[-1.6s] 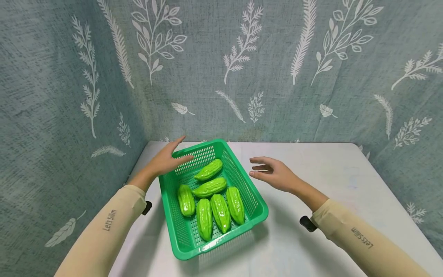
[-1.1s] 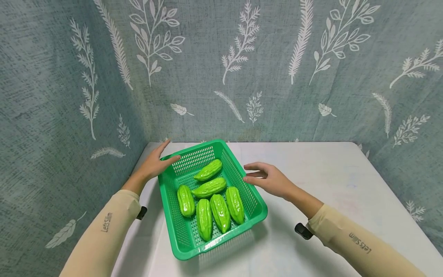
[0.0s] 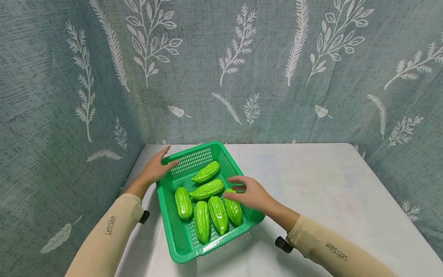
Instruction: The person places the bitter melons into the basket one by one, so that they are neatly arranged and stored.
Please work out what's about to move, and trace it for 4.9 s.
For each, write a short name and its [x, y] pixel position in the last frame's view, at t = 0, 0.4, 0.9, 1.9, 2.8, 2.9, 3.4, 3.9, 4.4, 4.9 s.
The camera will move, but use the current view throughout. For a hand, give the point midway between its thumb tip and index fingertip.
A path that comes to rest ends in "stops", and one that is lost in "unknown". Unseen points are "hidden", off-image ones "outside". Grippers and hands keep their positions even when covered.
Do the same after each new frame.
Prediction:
green bitter melon: [233, 208] [233, 208] [233, 208] [230, 206] [228, 202] [227, 199] [224, 183] [228, 172] [247, 162] [279, 162]
right hand: [219, 186] [215, 193] [216, 195] [219, 197] [218, 193] [217, 189] [215, 172] [218, 161] [240, 151] [274, 153]

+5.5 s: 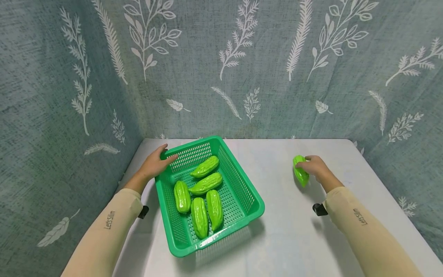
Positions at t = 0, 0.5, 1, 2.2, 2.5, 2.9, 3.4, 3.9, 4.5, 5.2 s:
green bitter melon: [300, 171] [297, 175] [298, 175] [292, 176] stops
right hand: [295, 161] [293, 166] [293, 165] [275, 137] [260, 137] [238, 142] [222, 146] [213, 158] [210, 182] [209, 201]

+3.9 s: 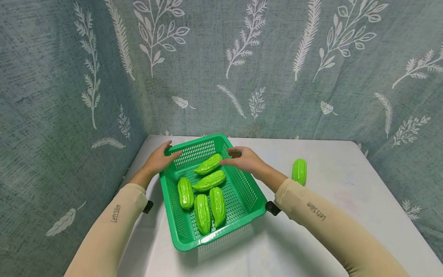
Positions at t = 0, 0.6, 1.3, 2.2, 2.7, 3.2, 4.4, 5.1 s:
green bitter melon: [217, 206] [217, 206] [217, 207] [217, 198] [215, 181] [217, 170] [261, 149] [301, 151]
right hand: [218, 155] [214, 180] [213, 199] [211, 190] [210, 173] [213, 162] [258, 143] [297, 148]

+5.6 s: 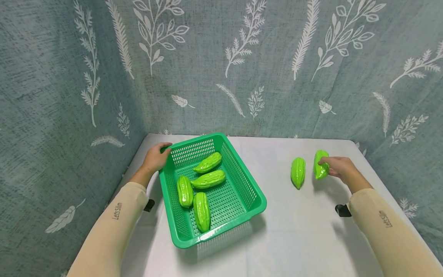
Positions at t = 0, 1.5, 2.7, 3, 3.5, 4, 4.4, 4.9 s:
green bitter melon: [321, 165] [326, 177] stops
green bitter melon: [209, 179] [209, 179] [209, 179] [209, 179] [209, 179] [209, 179] [203, 178] [203, 153]
right hand: [318, 162] [313, 151] [240, 137] [224, 144] [203, 155] [205, 173] [205, 176] [202, 155]

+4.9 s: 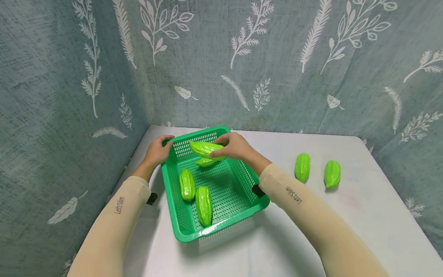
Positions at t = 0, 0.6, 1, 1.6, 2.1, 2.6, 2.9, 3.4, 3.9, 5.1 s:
green bitter melon: [208, 149] [268, 121] [293, 125] [293, 125] [323, 135] [359, 160] [363, 176] [359, 177] stops
right hand: [206, 149] [265, 120] [290, 123] [291, 123] [320, 130] [353, 155] [355, 172] [355, 173] [339, 143] [242, 124]

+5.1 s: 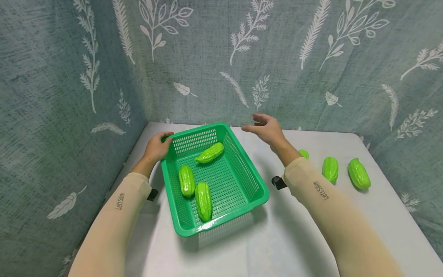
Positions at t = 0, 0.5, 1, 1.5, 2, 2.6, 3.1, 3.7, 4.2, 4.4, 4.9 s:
green bitter melon: [211, 152] [211, 152] [211, 152] [208, 154] [209, 155] [206, 156] [206, 157] [206, 147] [205, 132] [207, 127] [230, 117]
right hand: [242, 121] [212, 128] [200, 139] [202, 149] [206, 152] [205, 156] [204, 157] [204, 149] [202, 134] [203, 129] [226, 119]

